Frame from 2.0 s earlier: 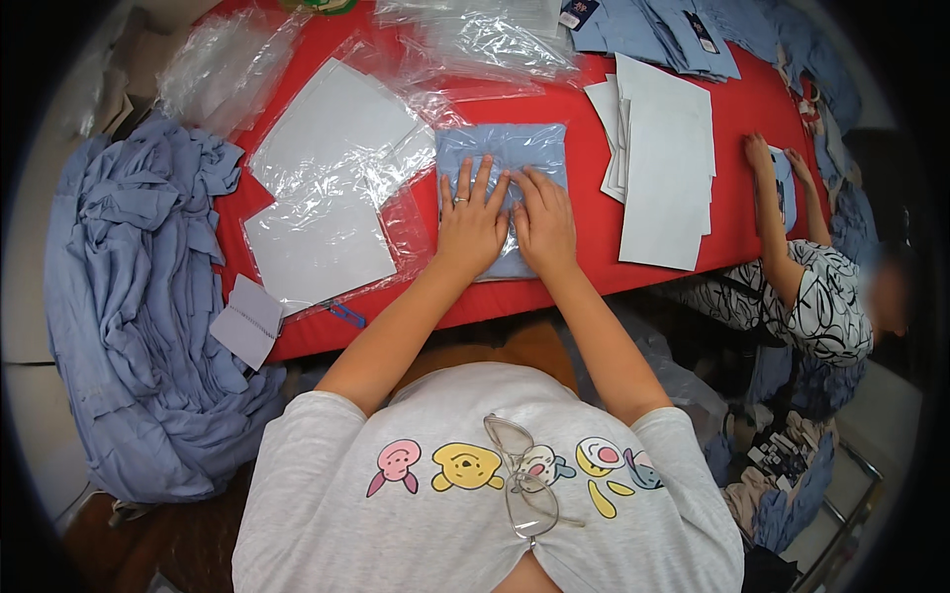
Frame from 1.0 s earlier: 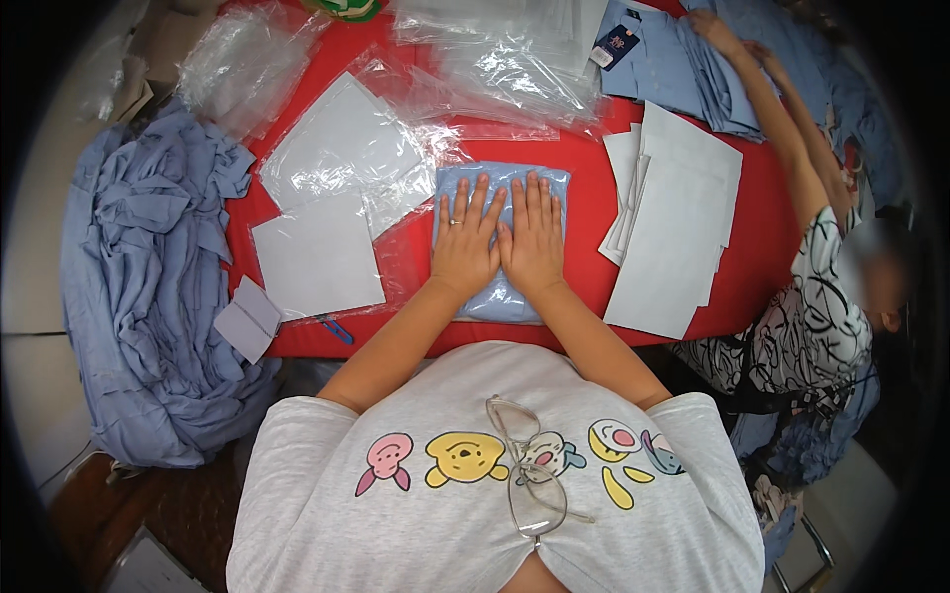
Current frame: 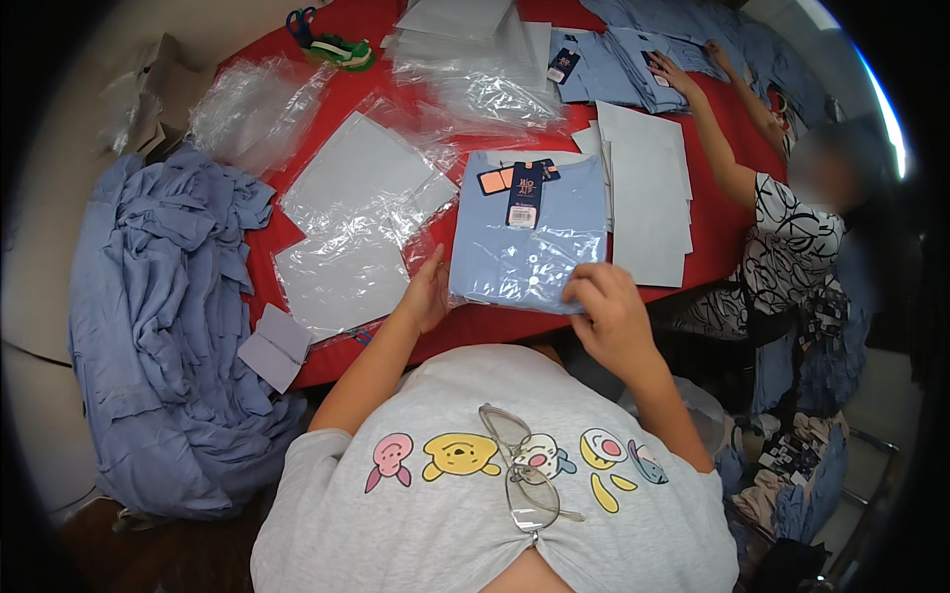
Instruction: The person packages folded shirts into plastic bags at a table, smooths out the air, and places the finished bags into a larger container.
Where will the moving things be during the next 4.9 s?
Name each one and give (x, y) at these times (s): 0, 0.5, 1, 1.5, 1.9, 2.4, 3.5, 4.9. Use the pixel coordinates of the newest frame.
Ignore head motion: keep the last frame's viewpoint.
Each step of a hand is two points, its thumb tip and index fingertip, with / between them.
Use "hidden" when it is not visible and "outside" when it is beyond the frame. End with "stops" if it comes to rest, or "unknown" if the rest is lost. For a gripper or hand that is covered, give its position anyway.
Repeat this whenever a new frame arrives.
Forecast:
blue shirt packed in clear bag: (530, 231) (513, 245) (513, 251) (679, 351) (688, 480) (611, 400) hidden hidden
large translucent plastic sack: (686, 415) (686, 415) (686, 415) (686, 415) (685, 459) (711, 473) (694, 430) (694, 430)
clear plastic shirt bag: (368, 181) (368, 181) (368, 181) (368, 181) (368, 181) (368, 181) (367, 183) (518, 262)
left hand: (445, 245)/(478, 257) (472, 271)/(474, 268) (471, 276)/(465, 271) (597, 364)/(596, 350) (627, 447)/(628, 423) (635, 438)/(656, 415) (344, 202)/(317, 185) (515, 297)/(508, 283)
right hand: (579, 304)/(575, 287) (561, 275)/(561, 278) (547, 283)/(539, 278) (677, 413)/(686, 382) (677, 500)/(689, 485) (615, 439)/(624, 433) (551, 295)/(549, 279) (570, 268)/(565, 266)

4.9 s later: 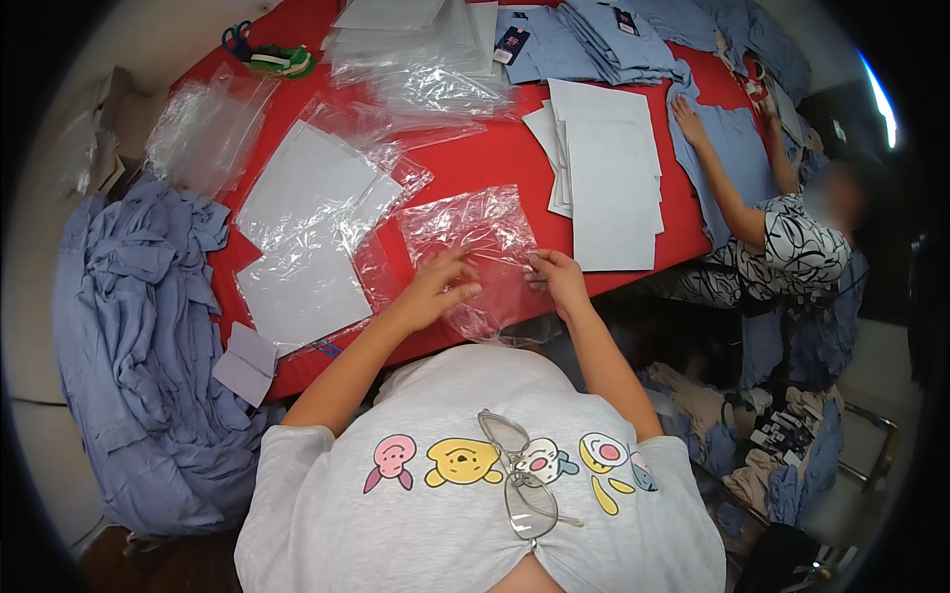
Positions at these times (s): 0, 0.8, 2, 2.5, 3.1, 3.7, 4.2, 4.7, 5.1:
clear plastic shirt bag: (475, 255) (614, 331) (594, 326) (575, 348) (576, 341) (594, 303) (600, 278) (598, 270) (578, 294)
folded blue shirt with tag: (534, 46) (534, 46) outside (475, 264) (483, 268) stops
left hand: (472, 293)/(465, 279) (526, 84)/(521, 90) outside (459, 311)/(440, 294) (431, 262)/(415, 238) (462, 234)/(472, 195) (484, 170)/(479, 143) (482, 170)/(475, 141) (479, 181)/(489, 164)
right hand: (531, 256)/(528, 253) (645, 344)/(645, 340) (635, 336)/(628, 332) (622, 343)/(617, 348) (555, 241)/(551, 247) (537, 253)/(543, 220) (527, 250)/(537, 213) (524, 250)/(527, 228) (543, 274)/(547, 259)

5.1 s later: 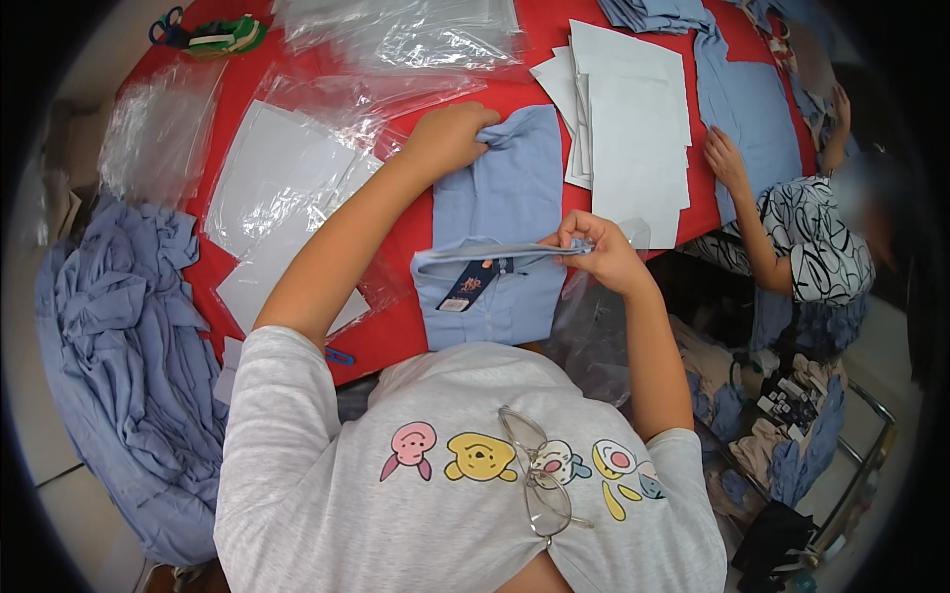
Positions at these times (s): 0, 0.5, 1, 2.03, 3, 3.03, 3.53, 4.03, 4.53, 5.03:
clear plastic shirt bag: (601, 289) (602, 305) (603, 305) (576, 312) (515, 373) (494, 378) (503, 374) (587, 378) (659, 373) (675, 363)
folded blue shirt with tag: (494, 259) (499, 283) (493, 271) (494, 266) (494, 267) (494, 268) (501, 273) stops
left hand: (480, 149)/(491, 127) (465, 269)/(488, 241) (417, 256)/(410, 234) (439, 215)/(437, 211) (529, 210)/(529, 173) (528, 212)/(528, 175) (525, 210)/(512, 177) (560, 265)/(558, 219) (629, 334)/(620, 342) (661, 356)/(651, 351)
right hand: (561, 262)/(567, 247) (567, 278)/(573, 264) (554, 220)/(570, 192) (550, 212)/(543, 212) (523, 352)/(514, 349) (519, 346)/(511, 344) (539, 320)/(538, 320) (627, 366)/(615, 331) (721, 384)/(739, 365) (712, 360)/(696, 355)

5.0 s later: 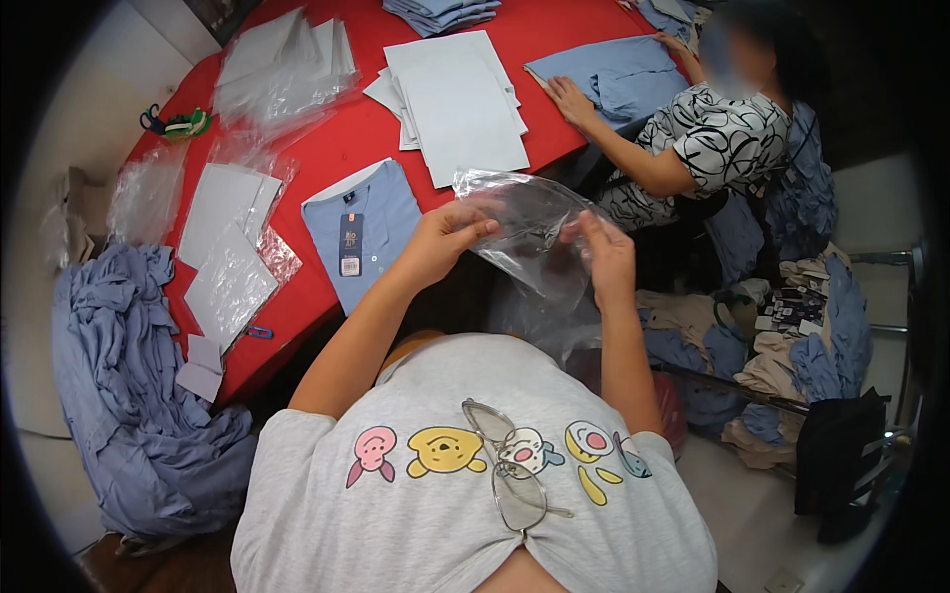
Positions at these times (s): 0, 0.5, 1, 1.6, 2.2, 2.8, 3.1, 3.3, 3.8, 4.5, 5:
clear plastic shirt bag: (527, 237) (500, 253) (499, 272) (590, 238) (545, 304) (460, 320) (424, 298) (413, 299) (403, 304) (401, 294) (394, 281)
left hand: (490, 225)/(492, 234) (479, 240)/(451, 260) (445, 270)/(429, 275) (573, 303)/(574, 265) (495, 306)/(501, 293) (430, 332)/(429, 328) (397, 307)/(404, 303) (379, 313)/(380, 310) (342, 313)/(342, 308) (349, 286)/(343, 284) (340, 273)/(332, 271)
right hand: (573, 220)/(562, 229) (520, 232)/(527, 198) (535, 218)/(529, 222) (616, 248)/(601, 251) (586, 287)/(601, 263) (478, 283)/(477, 282) (442, 243)/(437, 240) (433, 246)/(428, 244) (432, 256)/(431, 252) (447, 236)/(446, 231) (428, 213)/(431, 210)

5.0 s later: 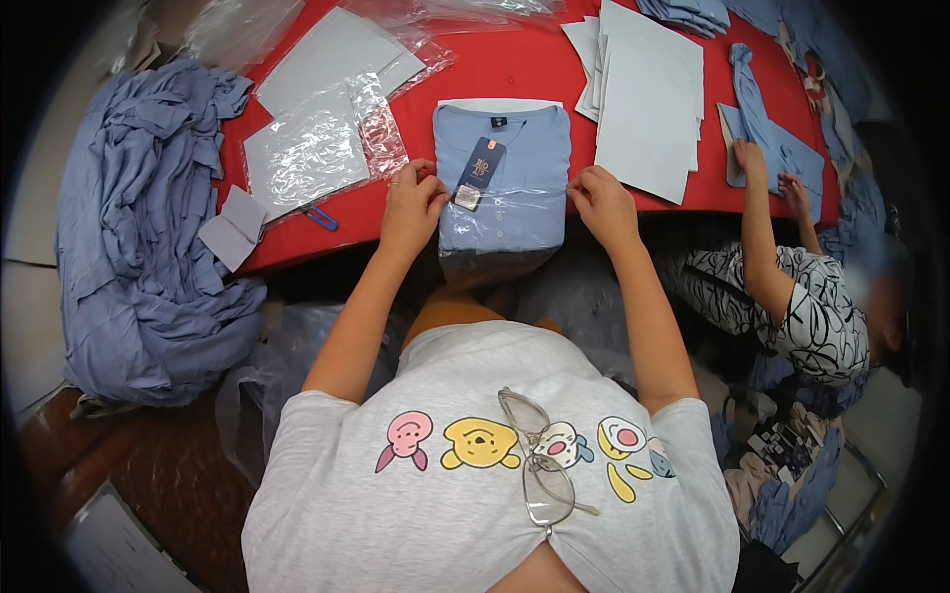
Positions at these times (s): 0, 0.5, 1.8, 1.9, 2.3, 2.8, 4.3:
clear plastic shirt bag: (502, 237) (503, 217) (513, 184) (515, 185) (510, 193) (534, 45) (514, 92)
folded blue shirt with tag: (502, 176) (501, 178) (513, 173) (515, 171) (512, 174) (540, 83) (520, 124)
left hand: (445, 197)/(438, 190) (445, 181)/(440, 171) (467, 125)/(463, 118) (470, 113)/(463, 108) (483, 150)/(483, 146) (472, 97)/(499, 66) (539, 184)/(528, 163)
right hand: (571, 190)/(577, 189) (565, 171)/(569, 171) (582, 141)/(586, 136) (583, 134)/(588, 128) (557, 176)/(557, 172) (607, 111)/(597, 77) (534, 196)/(536, 205)

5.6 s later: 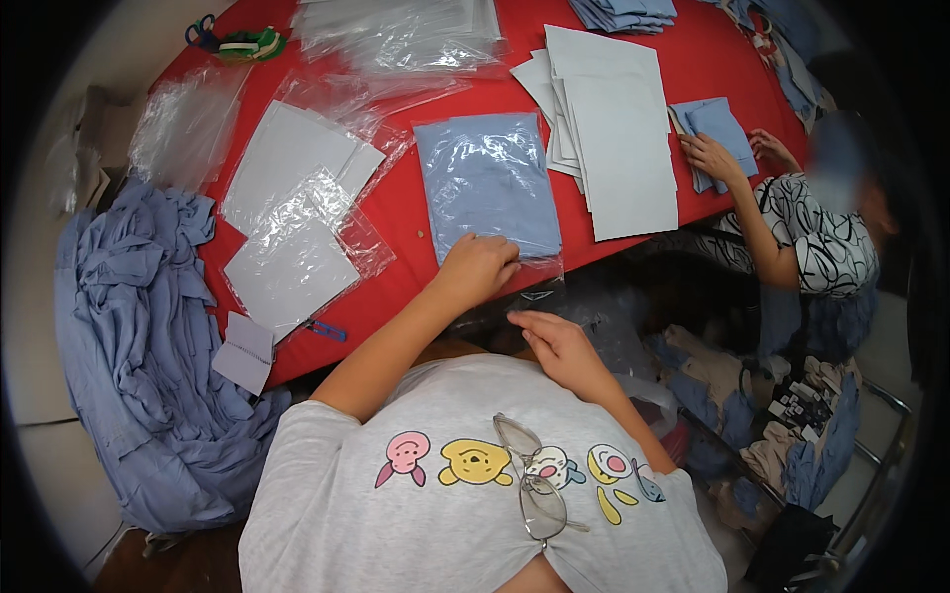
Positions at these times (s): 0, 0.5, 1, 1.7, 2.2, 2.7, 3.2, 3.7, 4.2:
left hand: (514, 268)/(509, 263) (528, 278)/(528, 263) (515, 181)/(530, 150) (544, 186)/(557, 145) (488, 306)/(506, 245) (459, 273)/(461, 266) (458, 225)/(454, 211) (505, 210)/(508, 169) (506, 209)/(507, 165)
right hand: (526, 337)/(518, 319) (485, 201)/(513, 160) (486, 215)/(541, 171) (526, 327)/(506, 303) (553, 286)/(526, 268) (558, 267)/(549, 262) (558, 224)/(573, 209) (509, 217)/(517, 175) (523, 203)/(539, 167)

